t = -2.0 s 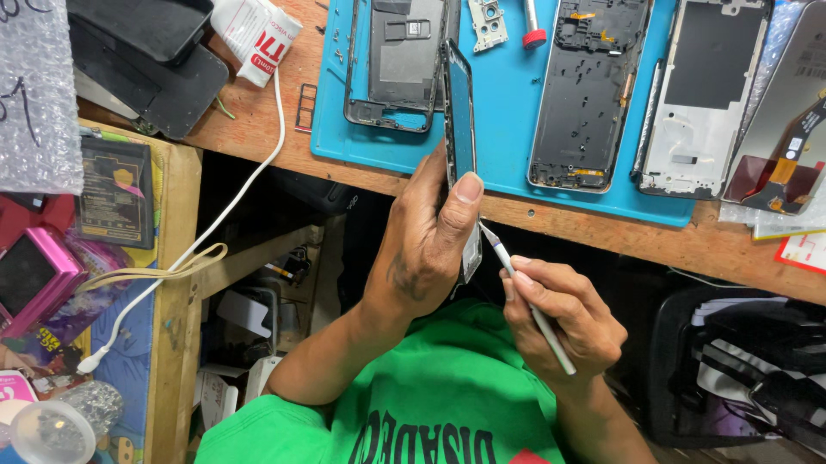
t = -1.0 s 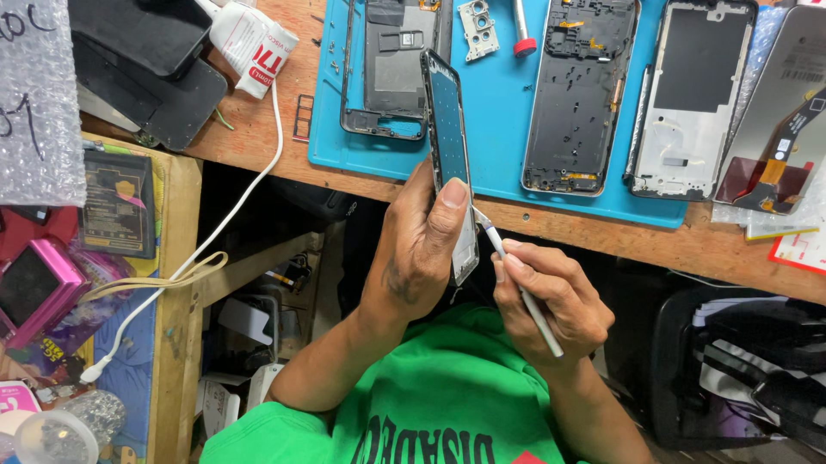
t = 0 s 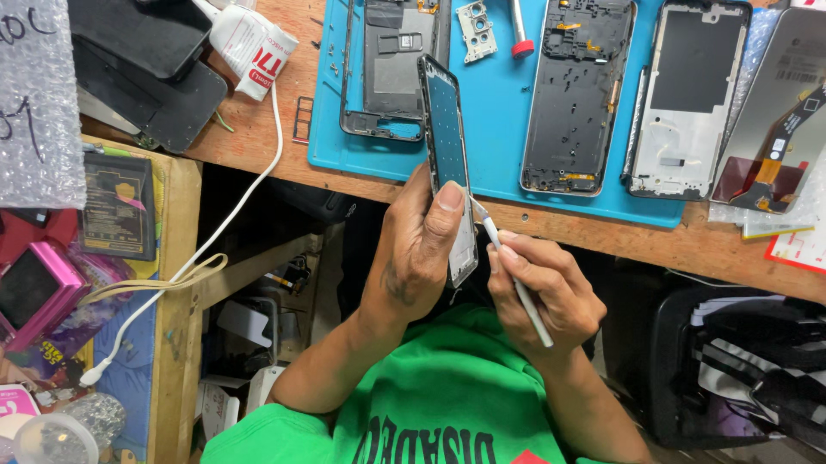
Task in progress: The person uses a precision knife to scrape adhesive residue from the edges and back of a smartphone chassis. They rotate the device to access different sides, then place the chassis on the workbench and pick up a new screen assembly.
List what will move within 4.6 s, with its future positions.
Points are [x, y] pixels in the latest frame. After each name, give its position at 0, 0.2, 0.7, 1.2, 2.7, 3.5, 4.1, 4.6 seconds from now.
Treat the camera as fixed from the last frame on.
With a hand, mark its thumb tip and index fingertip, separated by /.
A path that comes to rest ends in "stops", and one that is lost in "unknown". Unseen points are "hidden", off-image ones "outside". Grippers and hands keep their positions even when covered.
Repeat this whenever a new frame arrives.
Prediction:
black and silver smartphone chassis: [449, 171] [450, 174] [450, 174] [449, 175] [453, 227] [451, 247] [432, 254] [442, 265]
silver precision knife: [511, 272] [508, 252] [504, 216] [506, 242] [509, 234] [516, 233] [574, 230] [622, 267]
left hand: [453, 188]/[474, 179] [454, 192]/[476, 167] [455, 196]/[473, 169] [452, 196]/[476, 177] [453, 255]/[486, 206] [434, 274]/[483, 264] [380, 259]/[459, 251] [380, 260]/[471, 263]
right hand: [490, 252]/[504, 248] [490, 231]/[504, 228] [488, 197]/[500, 192] [487, 220]/[502, 216] [491, 214]/[505, 210] [496, 211]/[510, 207] [551, 225]/[573, 209] [605, 272]/[598, 230]

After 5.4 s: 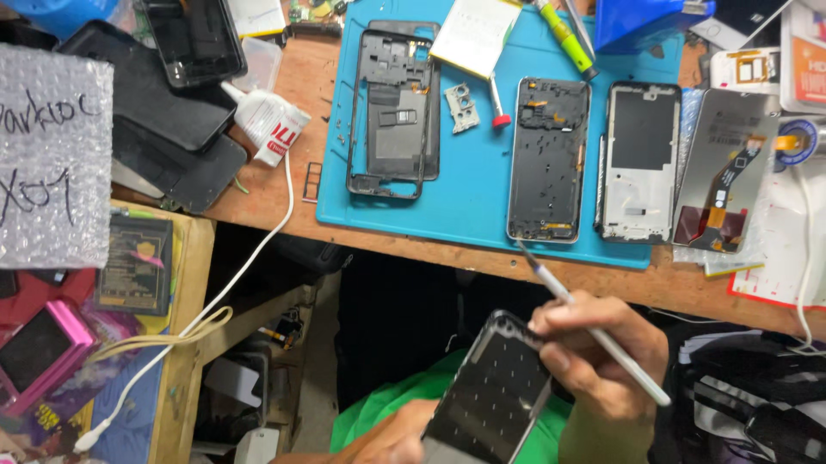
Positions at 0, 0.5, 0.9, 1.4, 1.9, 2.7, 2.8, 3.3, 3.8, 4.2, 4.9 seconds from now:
black and silver smartphone chassis: [472, 432] [399, 376] [393, 198] [410, 208] [408, 203] [408, 203] [409, 205] [420, 212] [421, 212] [418, 210] [414, 204]
silver precision knife: [595, 327] [535, 305] [547, 297] [515, 320] [509, 321] [511, 315] [511, 313] [512, 317] [514, 316] [517, 309] [520, 302]
left hand: [414, 425]/[502, 401] [481, 399]/[417, 276] [419, 242]/[438, 172] [442, 244]/[448, 193] [450, 235]/[445, 193] [447, 235]/[445, 193] [448, 236]/[446, 194] [459, 245]/[454, 193] [457, 246]/[455, 192] [449, 240]/[454, 199] [438, 241]/[445, 226]
right hand: [550, 349]/[558, 316] [508, 316]/[511, 288] [552, 307]/[538, 256] [492, 292]/[504, 283] [485, 297]/[493, 291] [485, 297]/[492, 288] [486, 296]/[493, 286] [485, 300]/[492, 289] [487, 297]/[492, 290] [493, 285]/[503, 278] [496, 280]/[504, 273]

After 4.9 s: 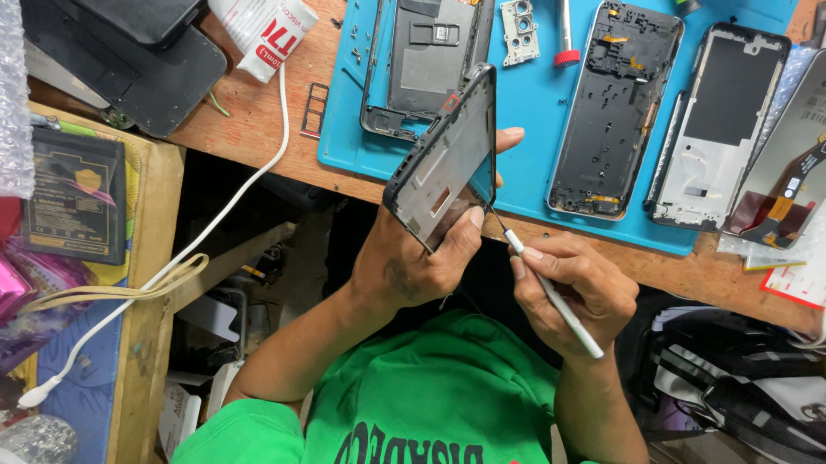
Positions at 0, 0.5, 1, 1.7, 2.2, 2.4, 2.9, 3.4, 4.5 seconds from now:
black and silver smartphone chassis: [447, 162] [449, 164] [451, 167] [454, 166] [453, 170] [466, 190] [504, 228] [497, 200] [458, 158]
silver precision knife: [546, 284] [547, 288] [553, 296] [548, 299] [554, 299] [553, 283] [540, 303] [545, 301] [545, 286]
left hand: [471, 213]/[482, 194] [470, 214]/[485, 196] [471, 217]/[479, 206] [471, 215]/[485, 197] [469, 218]/[500, 158] [471, 219]/[513, 158] [507, 263]/[529, 166] [490, 229]/[528, 146] [474, 206]/[506, 141]
right hand: [519, 256]/[532, 251] [517, 260]/[530, 257] [521, 264]/[532, 261] [517, 266]/[526, 263] [521, 267]/[532, 265] [524, 256]/[537, 256] [509, 267]/[519, 266] [514, 268]/[526, 267] [518, 254]/[533, 256]

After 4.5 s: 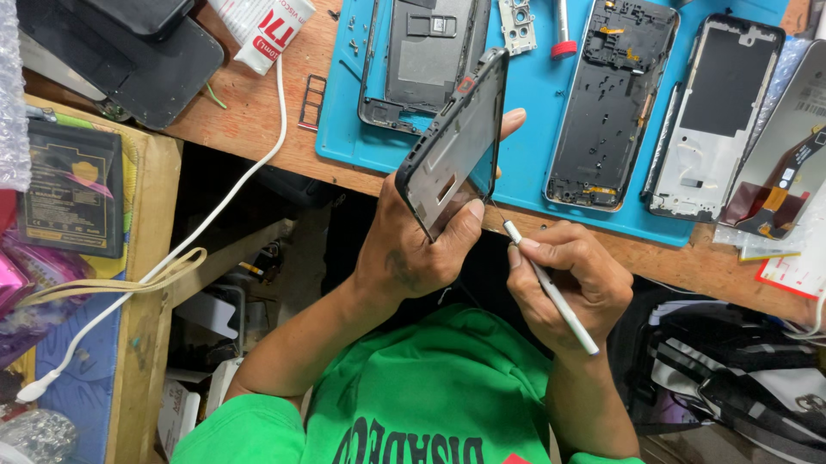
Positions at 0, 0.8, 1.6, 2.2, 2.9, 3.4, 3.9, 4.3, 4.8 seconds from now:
black and silver smartphone chassis: [456, 150] [464, 154] [398, 196] [431, 233] [413, 245] [428, 189] [441, 195] [444, 210] [443, 214]
silver precision knife: [543, 278] [542, 301] [616, 286] [634, 309] [577, 325] [560, 298] stops
left hand: [472, 197]/[504, 131] [474, 202]/[499, 135] [446, 264]/[484, 205] [472, 295]/[517, 233] [476, 223]/[467, 166] [478, 200]/[469, 141] [482, 199]/[474, 143] [483, 200]/[489, 153] [484, 204]/[490, 149]
right hand: [516, 247]/[531, 249] [508, 265]/[522, 263] [603, 282]/[601, 272] [616, 310]/[617, 297] [543, 299]/[559, 282] [523, 266]/[528, 253] [522, 267]/[526, 256] [521, 269]/[523, 258] [522, 263]/[525, 251]

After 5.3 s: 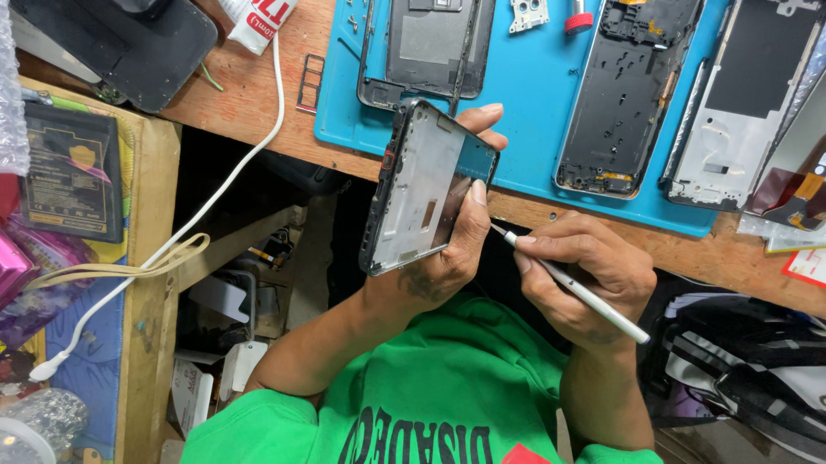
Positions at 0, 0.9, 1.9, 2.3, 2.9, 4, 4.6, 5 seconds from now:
black and silver smartphone chassis: [429, 186] [438, 196] [430, 194] [433, 194] [429, 196] [438, 210] [426, 206] [504, 239]
silver precision knife: [568, 282] [560, 295] [569, 291] [576, 293] [569, 284] [567, 304] [651, 321] [671, 350]
left hand: [477, 181]/[481, 127] [479, 186]/[486, 132] [476, 185]/[483, 128] [476, 184]/[486, 130] [475, 185]/[482, 131] [481, 188]/[492, 133] [488, 224]/[503, 162] [565, 296]/[571, 210]
right hand: [525, 249]/[531, 238] [518, 262]/[520, 250] [521, 251]/[527, 245] [522, 256]/[525, 248] [520, 247]/[526, 240] [514, 265]/[516, 256] [600, 291]/[594, 257] [571, 305]/[618, 278]

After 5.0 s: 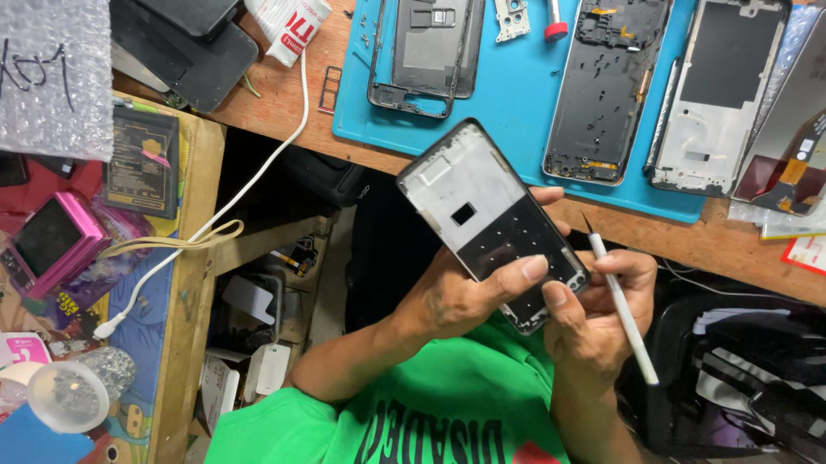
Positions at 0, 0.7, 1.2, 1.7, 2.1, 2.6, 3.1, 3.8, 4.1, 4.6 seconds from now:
black and silver smartphone chassis: [492, 226] [534, 237] [550, 239] [541, 289] [567, 307] [465, 211] [453, 174] [468, 165] [489, 146] [514, 144]
silver precision knife: [618, 299] [642, 346] [649, 348] [677, 341] [693, 320] hidden hidden outside stops
left hand: [538, 267]/[549, 197] [472, 213]/[465, 249] [477, 220]/[472, 214] [502, 252]/[482, 168] [526, 349]/[584, 247] [487, 267]/[439, 179] [498, 237]/[433, 152] [484, 205]/[440, 132] [455, 184]/[448, 128] [468, 179]/[467, 116]
right hand: [556, 289]/[602, 266] [572, 320]/[637, 318] [583, 322]/[648, 323] [610, 334]/[659, 316] [630, 320]/[668, 296] outside outside [500, 258]/[501, 196] [518, 214]/[502, 176] [547, 201]/[528, 168]

